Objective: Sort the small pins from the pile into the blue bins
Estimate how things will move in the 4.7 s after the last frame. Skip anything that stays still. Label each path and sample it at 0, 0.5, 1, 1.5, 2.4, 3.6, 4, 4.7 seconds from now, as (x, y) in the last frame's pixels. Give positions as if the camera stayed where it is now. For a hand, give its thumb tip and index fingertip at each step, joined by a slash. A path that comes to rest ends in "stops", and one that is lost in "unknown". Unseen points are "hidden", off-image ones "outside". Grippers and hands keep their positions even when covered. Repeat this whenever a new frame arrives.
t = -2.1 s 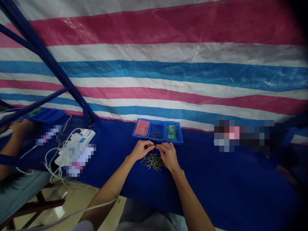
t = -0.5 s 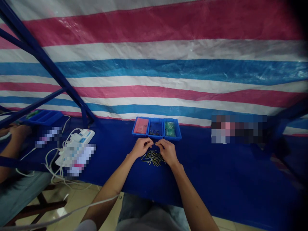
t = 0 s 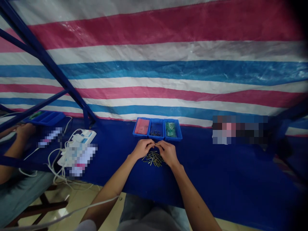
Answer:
left hand: (154, 144)/(155, 147) (154, 143)/(156, 145) (155, 143)/(155, 143) (153, 141)/(152, 145) (151, 139)/(152, 142) stops
right hand: (157, 144)/(155, 146) (158, 143)/(158, 147) (158, 143)/(156, 144) (159, 143)/(156, 143) (176, 133)/(176, 131) (168, 128)/(167, 123) (169, 128)/(167, 123) (164, 128)/(163, 126)

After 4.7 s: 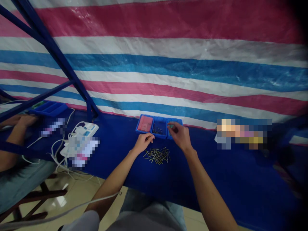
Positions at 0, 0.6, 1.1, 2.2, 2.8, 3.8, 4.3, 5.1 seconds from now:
small metal pin: hidden (162, 148) (165, 147) (158, 141) stops
left hand: (154, 136)/(155, 139) (154, 137)/(155, 140) (155, 137)/(155, 140) (157, 141)/(157, 143) stops
right hand: (168, 127)/(168, 125) (167, 148)/(164, 147) (169, 145)/(168, 147) (161, 142)/(158, 142) (161, 144)/(158, 145) unknown

